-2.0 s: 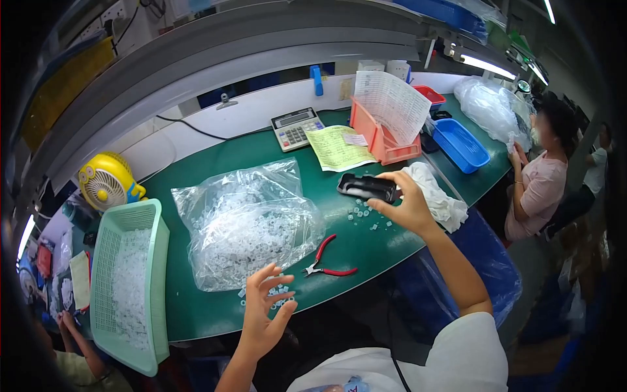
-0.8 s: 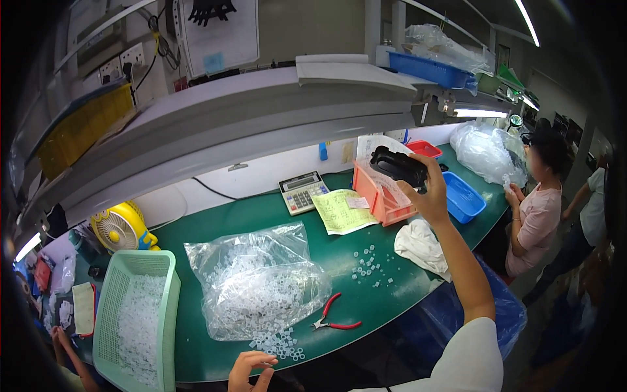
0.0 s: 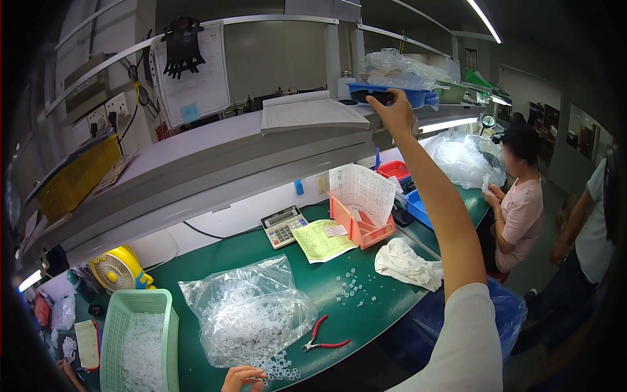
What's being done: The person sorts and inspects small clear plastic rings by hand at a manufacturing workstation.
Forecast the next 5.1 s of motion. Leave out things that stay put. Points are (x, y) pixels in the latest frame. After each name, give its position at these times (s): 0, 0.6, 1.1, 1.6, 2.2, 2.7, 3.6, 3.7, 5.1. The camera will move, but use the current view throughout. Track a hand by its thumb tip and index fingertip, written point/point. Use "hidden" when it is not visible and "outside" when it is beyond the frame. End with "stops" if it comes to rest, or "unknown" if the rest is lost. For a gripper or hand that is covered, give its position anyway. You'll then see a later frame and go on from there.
green plastic basket of rings: (140, 349) (140, 349) (140, 349) (140, 349) (140, 349) (151, 358) outside outside outside
red-handled cutting pliers: (319, 340) (319, 340) (319, 340) (346, 325) (348, 321) stops
left hand: (259, 382)/(260, 373) outside/(266, 384) outside outside outside outside unknown
right hand: (367, 98)/(387, 91) (404, 140)/(400, 135) (338, 326)/(333, 318) (357, 334)/(357, 328) (365, 380)/(331, 374) outside/(336, 391) outside/(196, 389) outside (383, 343)/(381, 334)

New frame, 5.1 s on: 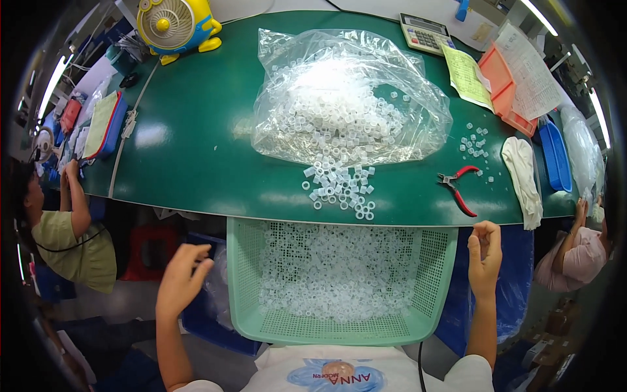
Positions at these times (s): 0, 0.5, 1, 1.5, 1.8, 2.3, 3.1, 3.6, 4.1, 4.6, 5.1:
bunch of clear plastic rings: (340, 188) (340, 188) (334, 185) (341, 188) (341, 187) (348, 190) (347, 224) (336, 223) hidden hidden hidden
left hand: (212, 265)/(212, 249) (302, 183)/(301, 171) (306, 178)/(305, 168) (306, 183)/(308, 176) (311, 178)/(313, 161) (333, 179)/(338, 164) (345, 239)/(350, 229) (329, 238)/(335, 200) (331, 272)/(352, 252) (342, 165)/(346, 130) (339, 177)/(342, 158)
right hand: (459, 239)/(464, 226) (381, 175)/(382, 166) (341, 175)/(340, 160) (371, 171)/(373, 164) (371, 171)/(373, 161) (358, 175)/(359, 162) (363, 260)/(359, 240) (340, 238)/(333, 192) (357, 262)/(348, 222) (379, 129)/(387, 103) (360, 186)/(358, 142)

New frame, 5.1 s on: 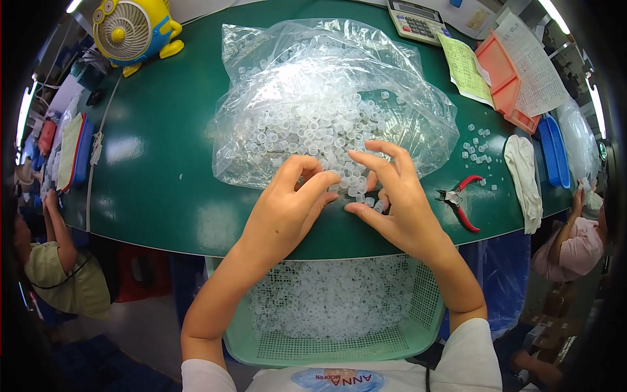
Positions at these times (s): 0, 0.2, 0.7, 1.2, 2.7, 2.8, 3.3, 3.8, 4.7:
bunch of clear plastic rings: (351, 186) (349, 200) (361, 202) (366, 207) (373, 206) (372, 207) (354, 216) (353, 227) (349, 228)
left hand: (329, 199)/(332, 179) (320, 207)/(323, 193) (342, 214)/(343, 202) (346, 213)/(349, 205) (348, 221)/(354, 213) (339, 226)/(343, 217) (338, 245)/(345, 228) (325, 227)/(328, 217) (322, 222)/(318, 212)
right hand: (354, 208)/(351, 158) (362, 223)/(365, 174) (372, 213)/(380, 197) (373, 219)/(377, 204) (396, 219)/(395, 201) (412, 217)/(410, 198) (380, 242)/(384, 227) (368, 218)/(368, 204) (350, 219)/(352, 209)

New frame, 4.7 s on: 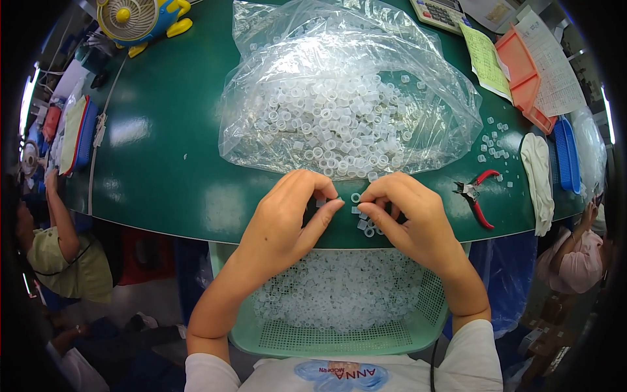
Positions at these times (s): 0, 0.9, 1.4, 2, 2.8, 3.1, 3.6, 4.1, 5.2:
bunch of clear plastic rings: (362, 217) (365, 217) (365, 217) (365, 217) (366, 212) (365, 238) (360, 228) stops
left hand: (334, 208)/(331, 198) (333, 188)/(331, 172) (341, 206)/(346, 193) (335, 199)/(337, 180) (332, 202)/(339, 187) (341, 260)/(352, 246) (322, 169)/(327, 155) (334, 184)/(335, 173) (342, 186)/(342, 175)
right hand: (364, 207)/(367, 197) (366, 179)/(366, 170) (374, 213)/(375, 200) (391, 194)/(396, 177) (386, 201)/(385, 180) (369, 254)/(365, 233) (378, 171)/(382, 153) (384, 183)/(380, 169) (373, 174)/(376, 154)

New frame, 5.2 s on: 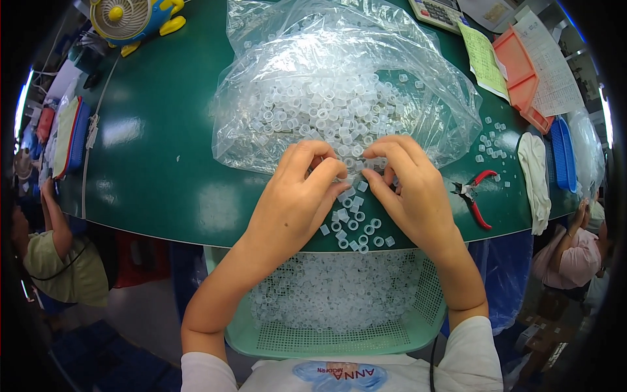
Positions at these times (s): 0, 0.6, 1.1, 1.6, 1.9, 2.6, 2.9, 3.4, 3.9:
left hand: (339, 187)/(338, 176) (340, 187)/(342, 168) (353, 200)/(351, 182) (336, 216)/(342, 204) (322, 170)/(330, 158) (344, 188)/(349, 173) (350, 203)/(357, 188) (334, 187)/(331, 173) (336, 187)/(345, 168)
right hand: (370, 175)/(373, 155) (372, 189)/(366, 167) (373, 191)/(363, 179) (368, 204)/(370, 195) (366, 176)/(366, 161) (369, 182)/(370, 171) (418, 127)/(418, 102) (372, 184)/(376, 169) (371, 163)/(368, 146)

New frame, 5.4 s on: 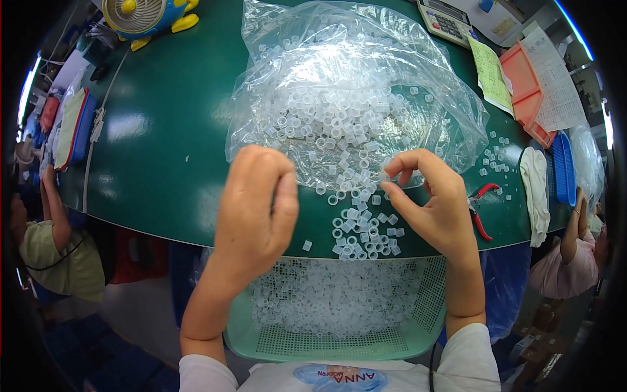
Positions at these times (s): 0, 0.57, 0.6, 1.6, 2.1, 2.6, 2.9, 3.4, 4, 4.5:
left hand: (288, 178)/(284, 179) (272, 176)/(280, 138) (290, 177)/(300, 143) (341, 192)/(343, 177) (341, 198)/(347, 184) (341, 173)/(345, 160) (348, 175)/(353, 160) (331, 179)/(335, 166) (333, 176)/(343, 161) (322, 173)/(332, 158)
right hand: (387, 188)/(393, 172) (378, 160)/(377, 153) (380, 160)/(379, 153) (403, 169)/(402, 156) (415, 151)/(417, 142) (383, 151)/(388, 143) (378, 178)/(382, 162) (379, 170)/(385, 156) (380, 175)/(376, 162) (398, 160)/(393, 154)

